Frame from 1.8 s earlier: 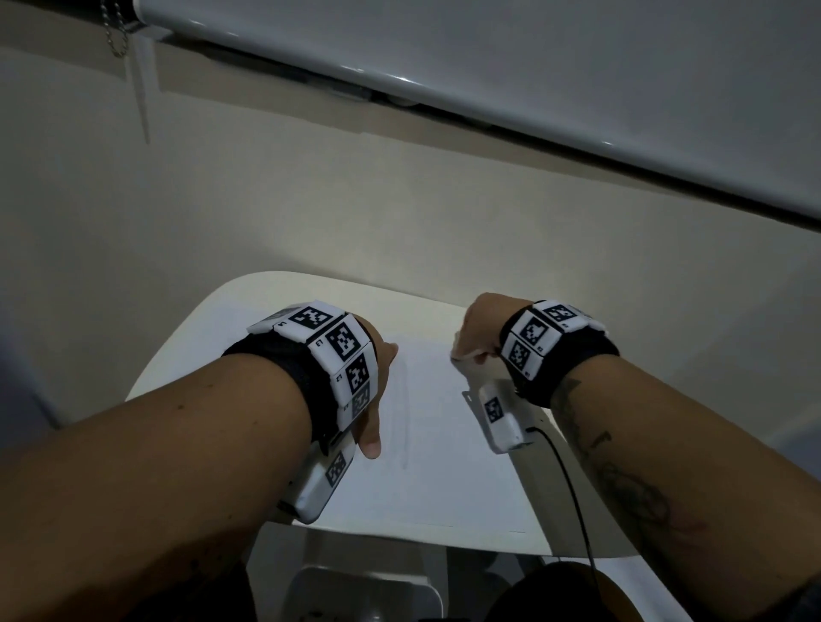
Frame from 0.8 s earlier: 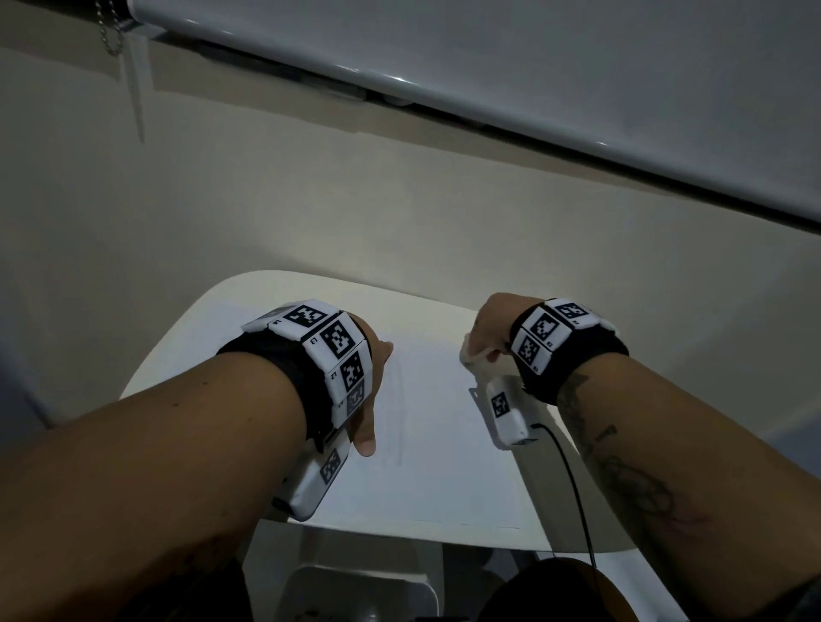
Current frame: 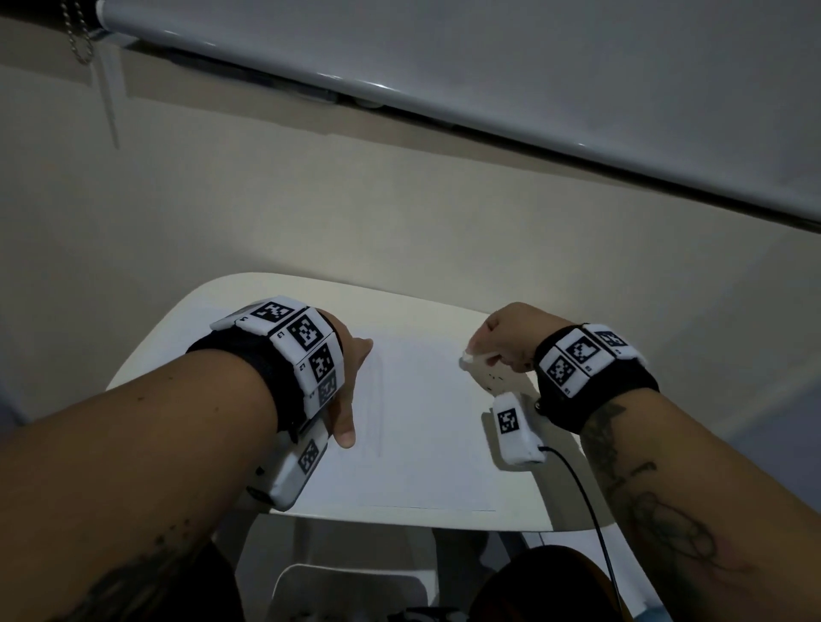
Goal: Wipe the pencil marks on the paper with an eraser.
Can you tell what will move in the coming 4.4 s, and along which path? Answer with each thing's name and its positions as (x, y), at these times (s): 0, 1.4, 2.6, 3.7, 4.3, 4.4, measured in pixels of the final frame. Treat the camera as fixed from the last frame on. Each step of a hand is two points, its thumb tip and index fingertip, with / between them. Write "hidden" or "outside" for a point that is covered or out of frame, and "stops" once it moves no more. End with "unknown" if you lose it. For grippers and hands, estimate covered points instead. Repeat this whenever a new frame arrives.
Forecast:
white eraser: (467, 360) (519, 383) (514, 425) (602, 413) (431, 400) (432, 401)
white paper sheet with pencil marks: (336, 404) (354, 418) (355, 419) (427, 422) (409, 422) (409, 422)
left hand: (345, 447)/(366, 340) (376, 460)/(356, 397) (378, 463)/(354, 400) (411, 459)/(398, 393) (391, 474)/(375, 398) (390, 470)/(387, 383)
right hand: (473, 352)/(480, 356) (506, 396)/(513, 390) (490, 459)/(509, 430) (585, 420)/(592, 436) (425, 402)/(427, 396) (419, 401)/(425, 394)

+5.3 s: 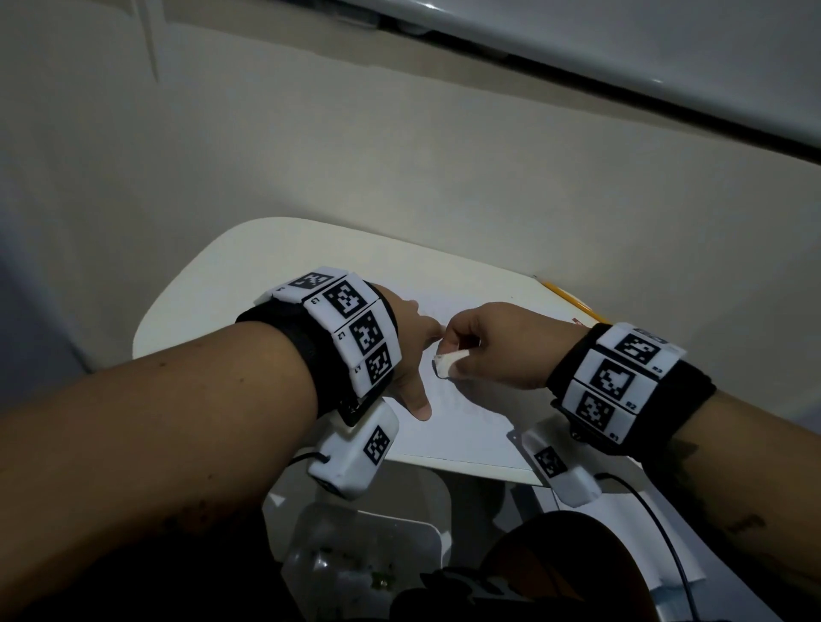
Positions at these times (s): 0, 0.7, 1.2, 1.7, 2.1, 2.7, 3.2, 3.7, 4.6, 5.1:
white eraser: (449, 363) (465, 357) (458, 355) (464, 379) (467, 379) (468, 358) (473, 374) (476, 394) (486, 367) (494, 352)
left hand: (426, 415)/(437, 333) (438, 421)/(451, 328) (443, 418)/(439, 344) (444, 415)/(453, 328) (445, 416)/(454, 325) (447, 415)/(456, 327) (447, 416)/(454, 322) (449, 420)/(454, 319) stops
right hand: (436, 365)/(442, 361) (451, 359)/(455, 350) (448, 357)/(450, 350) (458, 388)/(451, 378) (461, 386)/(453, 379) (457, 363)/(453, 356) (463, 382)/(455, 374) (472, 402)/(460, 395) (472, 376)/(470, 368) (501, 350)/(494, 343)

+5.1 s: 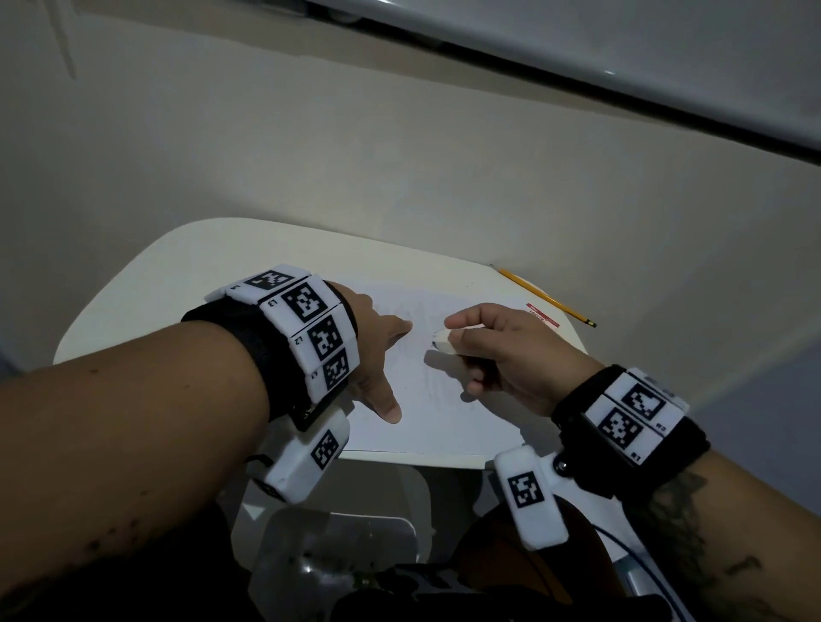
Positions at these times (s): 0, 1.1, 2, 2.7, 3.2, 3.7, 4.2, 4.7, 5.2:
white eraser: (445, 341) (445, 391) (440, 404) (464, 397) (454, 412) (477, 404) (504, 386) (495, 379) (457, 403)
left hand: (400, 417)/(406, 317) (417, 433)/(394, 342) (434, 435)/(400, 333) stops
right hand: (451, 339)/(445, 333) (423, 380)/(428, 381) (420, 395)/(426, 394) (442, 386)/(451, 388) (433, 406)/(446, 409) (457, 398)/(472, 404) (484, 377)/(498, 385) (472, 367)/(488, 370) (439, 394)/(461, 398)

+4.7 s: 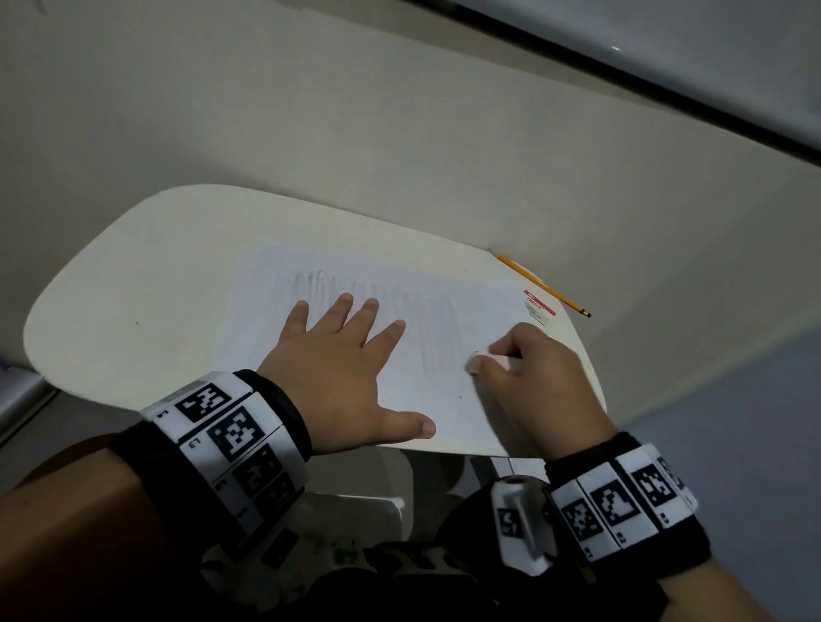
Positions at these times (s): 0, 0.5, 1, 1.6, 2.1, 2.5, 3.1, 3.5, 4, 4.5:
white eraser: (494, 364) (455, 387) (488, 387) (472, 379) (495, 387) (474, 374) (461, 355) (460, 359) (457, 372) (482, 348)
right hand: (472, 352)/(488, 355) (437, 378)/(460, 383) (464, 379)/(487, 385) (451, 373)/(474, 380) (471, 382)/(496, 389) (453, 369)/(476, 372) (437, 348)/(457, 351) (440, 353)/(459, 353) (435, 371)/(458, 368) (462, 341)/(482, 339)

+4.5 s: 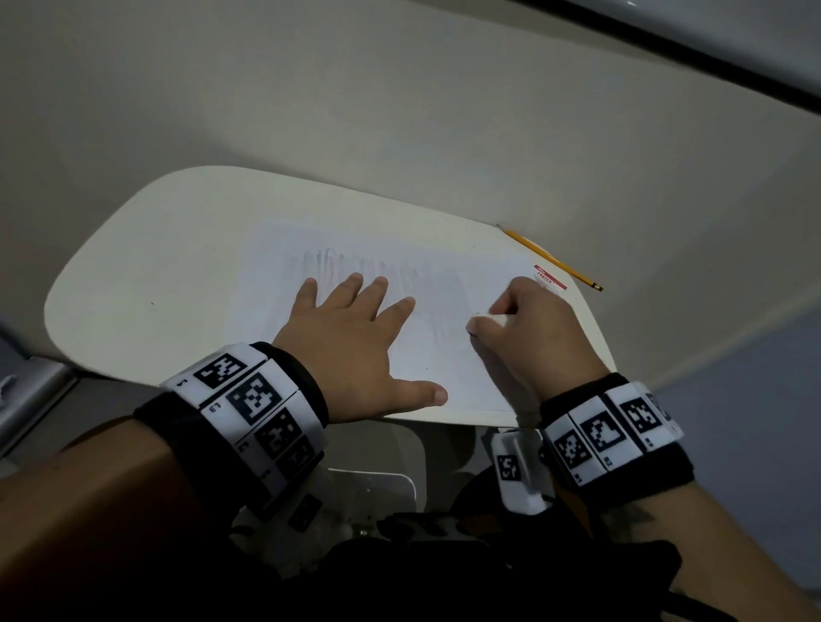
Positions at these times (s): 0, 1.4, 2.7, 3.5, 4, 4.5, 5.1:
white eraser: (493, 322) (464, 345) (495, 326) (484, 335) (480, 307) (504, 338) (481, 358)
left hand: (445, 390)/(413, 294) (443, 390)/(412, 292) (310, 293)/(318, 270) (402, 339)/(386, 276) (399, 356)/(386, 286) (407, 345)/(369, 323) (445, 363)/(402, 290)
right hand: (472, 316)/(492, 313) (444, 340)/(470, 338) (507, 313)/(501, 317) (489, 325)/(481, 327) (480, 299)/(479, 311) (515, 334)/(497, 339) (472, 346)/(492, 375)

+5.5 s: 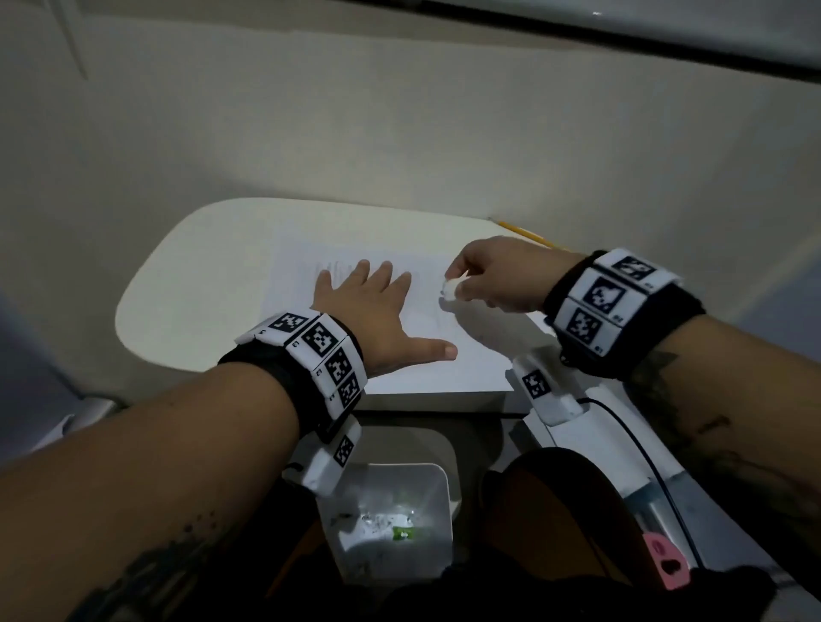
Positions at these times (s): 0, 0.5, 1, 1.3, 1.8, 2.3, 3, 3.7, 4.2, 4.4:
white eraser: (453, 289) (441, 301) (439, 305) (434, 284) (438, 292) (448, 317) (445, 293) (449, 286) (453, 306) (443, 288)
left hand: (456, 344)/(410, 270) (459, 347)/(413, 271) (460, 347)/(418, 271) (459, 346)/(418, 271) (460, 346)/(417, 271) (462, 346)/(430, 277) stops
right hand: (449, 290)/(451, 290) (431, 301)/(436, 298) (427, 311)/(434, 309) (422, 287)/(431, 284) (426, 297)/(434, 294) (440, 322)/(444, 320) (436, 295)/(442, 292) (440, 286)/(448, 284) (443, 311)/(447, 308) (438, 290)/(442, 290)

